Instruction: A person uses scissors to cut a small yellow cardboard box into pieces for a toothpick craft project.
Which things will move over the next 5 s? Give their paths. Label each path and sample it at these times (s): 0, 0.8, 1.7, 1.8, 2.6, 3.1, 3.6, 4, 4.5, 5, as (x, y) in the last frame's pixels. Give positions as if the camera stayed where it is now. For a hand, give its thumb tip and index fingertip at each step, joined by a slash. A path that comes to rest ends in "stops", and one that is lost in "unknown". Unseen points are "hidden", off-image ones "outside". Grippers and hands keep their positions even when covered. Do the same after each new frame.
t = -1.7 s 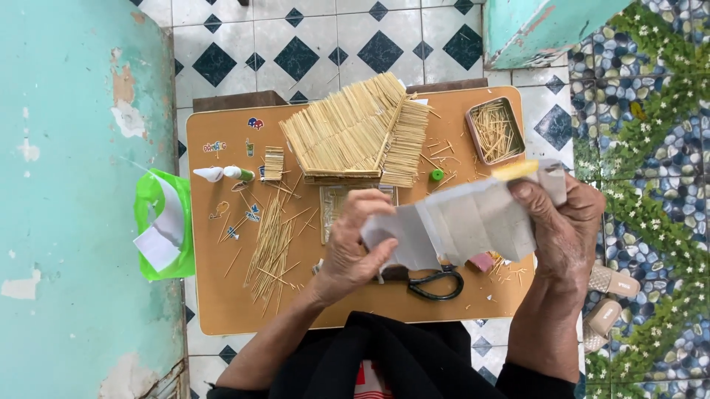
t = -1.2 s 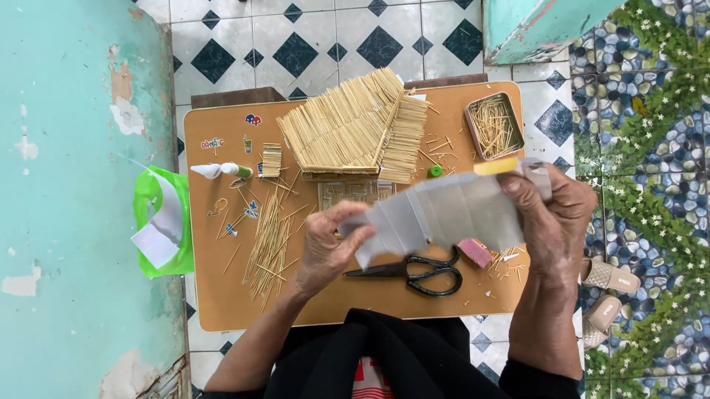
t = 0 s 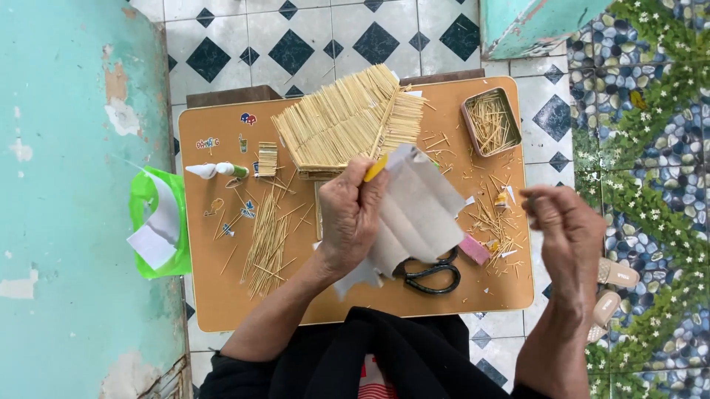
yellow 502 cardboard box: (405, 216) (396, 243) (434, 201) (438, 203) (440, 230) (427, 223) (427, 225) (433, 208) (438, 194) (432, 206)
left hand: (387, 173)/(387, 175) (390, 212)/(449, 224) (399, 215)/(406, 219) (400, 215)/(409, 220) (396, 206)/(418, 217) (427, 204)/(425, 215) (425, 199)/(435, 203) (413, 191)/(426, 183) (412, 209)/(408, 208) (414, 205)/(411, 196)
right hand: (538, 200)/(527, 194) (481, 230)/(491, 187) (488, 213)/(496, 192) (495, 202)/(498, 191) (494, 206)/(498, 194) (453, 213)/(460, 198) (458, 187)/(465, 184) (453, 223)/(465, 203) (461, 211)/(473, 185) (426, 236)/(437, 214)

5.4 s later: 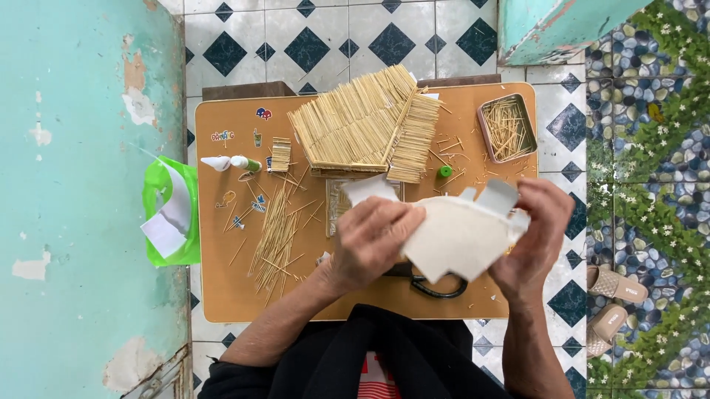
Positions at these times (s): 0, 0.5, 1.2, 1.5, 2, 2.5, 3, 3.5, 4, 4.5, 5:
yellow 502 cardboard box: (453, 231) (446, 239) (438, 227) (434, 235) (434, 252) (430, 263) (430, 262) (430, 254) (434, 242) stops
left hand: (416, 219)/(426, 209) (411, 237)/(420, 225) (408, 226)/(408, 223) (409, 221)/(410, 224) (420, 231)/(421, 237) (417, 235)/(411, 250) (417, 227)/(414, 247) (408, 226)/(408, 240) (406, 223)/(407, 235) (408, 238)/(407, 233) (396, 241)/(404, 227)
right hand: (465, 217)/(518, 187) (478, 236)/(482, 229) (479, 230)/(483, 229) (468, 249)/(476, 234) (444, 241)/(448, 199) (428, 244)/(425, 228) (429, 240)/(428, 227) (441, 225)/(434, 214) (470, 226)/(465, 210) (472, 223)/(472, 210) (480, 223)/(477, 205)

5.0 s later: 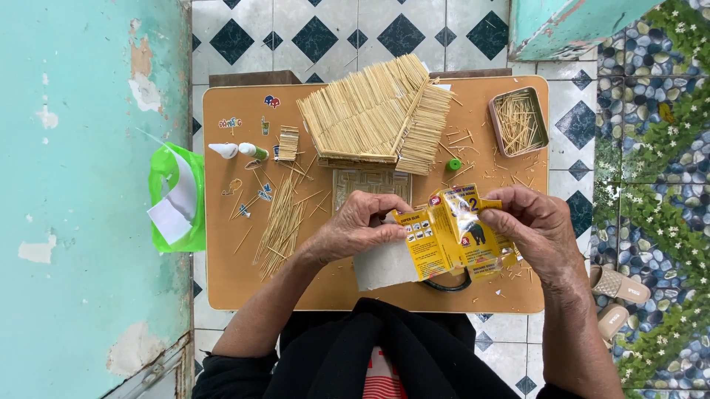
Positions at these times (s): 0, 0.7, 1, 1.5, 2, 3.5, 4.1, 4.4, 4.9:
yellow 502 cardboard box: (444, 237) (441, 245) (435, 251) (440, 237) (431, 237) (413, 196) (421, 200) (428, 211) (432, 218)
black scissors: (447, 282) (447, 282) (447, 282) (447, 282) (447, 282) (461, 310) (449, 292) (443, 286) (442, 283)
left hand: (403, 235)/(412, 221) (416, 243)/(426, 233) (422, 236)/(422, 228) (394, 228)/(401, 222) (384, 229)/(388, 222) (364, 207)/(367, 197) (364, 215)/(366, 206) (373, 225)/(375, 214) (380, 229)/(383, 221)
right hand: (488, 219)/(486, 201) (448, 233)/(449, 194) (441, 226)/(435, 217) (513, 239)/(516, 233) (449, 281)/(444, 261) (461, 340)/(463, 307) (474, 325)/(457, 290) (467, 320)/(454, 283) (459, 314)/(449, 278)

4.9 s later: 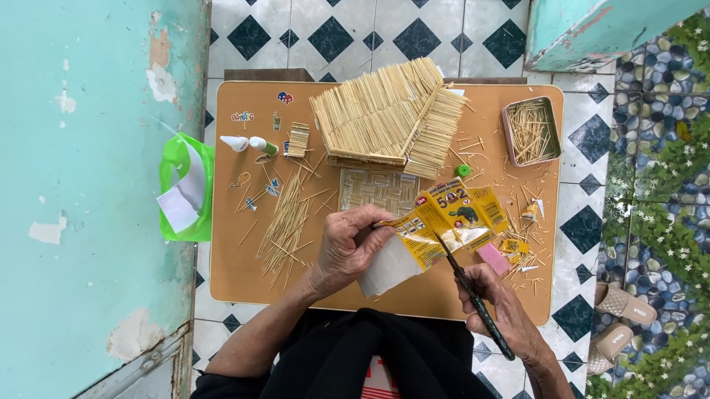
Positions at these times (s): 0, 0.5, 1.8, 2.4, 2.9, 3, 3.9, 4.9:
yellow 502 cardboard box: (444, 225) (445, 225) (456, 250) (452, 238) (448, 230) (448, 229) (442, 216) (442, 216)
black scissors: (470, 290) (463, 298) (450, 304) (455, 310) (449, 308) (449, 309) (437, 298) (434, 294)
grey and yellow cardboard offcut: hidden hidden hidden (408, 283) (406, 286) (405, 286) (244, 240) (216, 204)
left hand: (393, 232)/(397, 225) (392, 232)/(395, 224) (411, 243)/(411, 243) (417, 256)/(416, 257) (415, 260)/(415, 260) (416, 261)/(413, 260) (218, 232)/(228, 224) (202, 217)/(203, 201)
right hand: (466, 324)/(457, 286) (465, 333)/(455, 297) (439, 329)/(446, 308) (437, 327)/(448, 314) (435, 327)/(444, 311) (435, 326)/(446, 311) (449, 318)/(454, 298) (450, 316)/(458, 298)

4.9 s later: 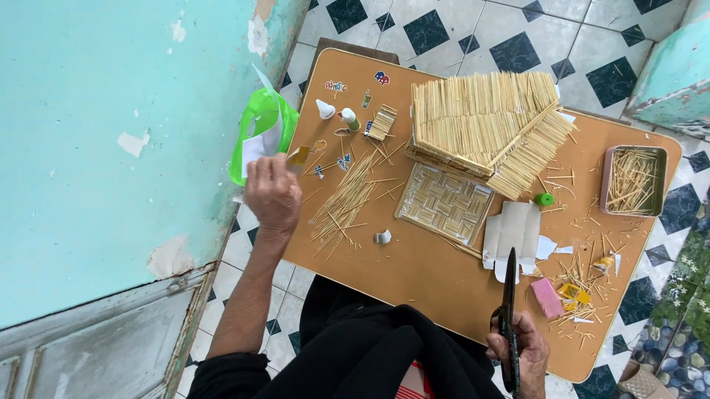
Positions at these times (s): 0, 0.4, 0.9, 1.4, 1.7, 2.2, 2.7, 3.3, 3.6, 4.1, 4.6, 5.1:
black scissors: (507, 314) (507, 312) (506, 310) (508, 309) (510, 308) (514, 310) (515, 310) (527, 310) (533, 311) (552, 324) (557, 326) (607, 303)
grey and yellow cardboard offcut: (293, 162) (309, 168) (305, 174) (311, 181) (318, 187) (303, 188) (302, 196) (316, 183) (304, 195) stops
left hand: (275, 170)/(282, 155) (301, 180)/(306, 169) (293, 172)/(298, 166) (309, 181)/(308, 182) (322, 191)/(321, 184) (299, 177)/(299, 163) (294, 176)/(293, 169) (301, 171)/(296, 147) (314, 173)/(312, 143) (502, 274)/(514, 252) (514, 273)/(515, 273) (499, 230)/(499, 228)
right hand: (486, 337)/(497, 321) (486, 336)/(498, 319) (486, 336)/(499, 318) (488, 332)/(498, 317) (489, 331)/(500, 317) (492, 330)/(502, 317) (493, 329)/(502, 318) (505, 331)/(516, 317) (509, 332)/(521, 315) (525, 340)/(536, 325) (526, 343)/(540, 326) (535, 306)/(590, 280)

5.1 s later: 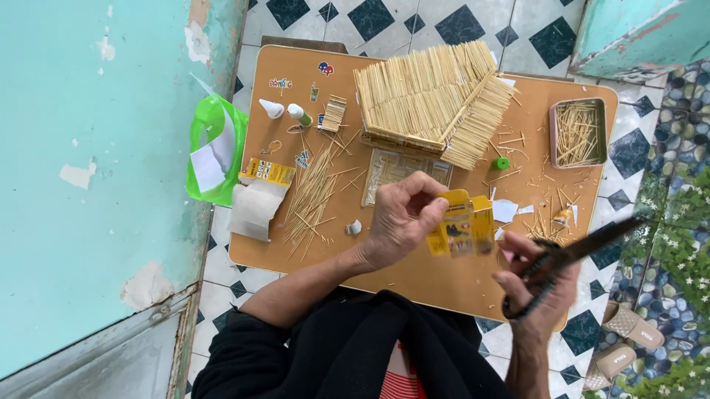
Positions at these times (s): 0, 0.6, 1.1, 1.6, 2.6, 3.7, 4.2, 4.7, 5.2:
yellow 502 cardboard box: (460, 224) (452, 212) (450, 217) (443, 215) (462, 237) (471, 244) (473, 249) stops
black scissors: (560, 259) (528, 246) (509, 251) (526, 281) (516, 280) (522, 290) (523, 294) (520, 296) (520, 299)
left hand: (445, 206)/(445, 204) (431, 209)/(443, 190) (444, 218)/(454, 214) (439, 219)/(445, 220) (456, 242)/(461, 241) (466, 246)/(474, 244) (468, 250)/(475, 250) (467, 251)/(473, 248) (474, 250)/(480, 247)
right hand: (497, 274)/(543, 240) (472, 256)/(496, 246) (456, 263)/(480, 251) (518, 316)/(506, 273) (519, 331)/(516, 289) (526, 337)/(518, 301) (532, 341)/(516, 306) (521, 335)/(520, 314) (512, 330)/(519, 319)

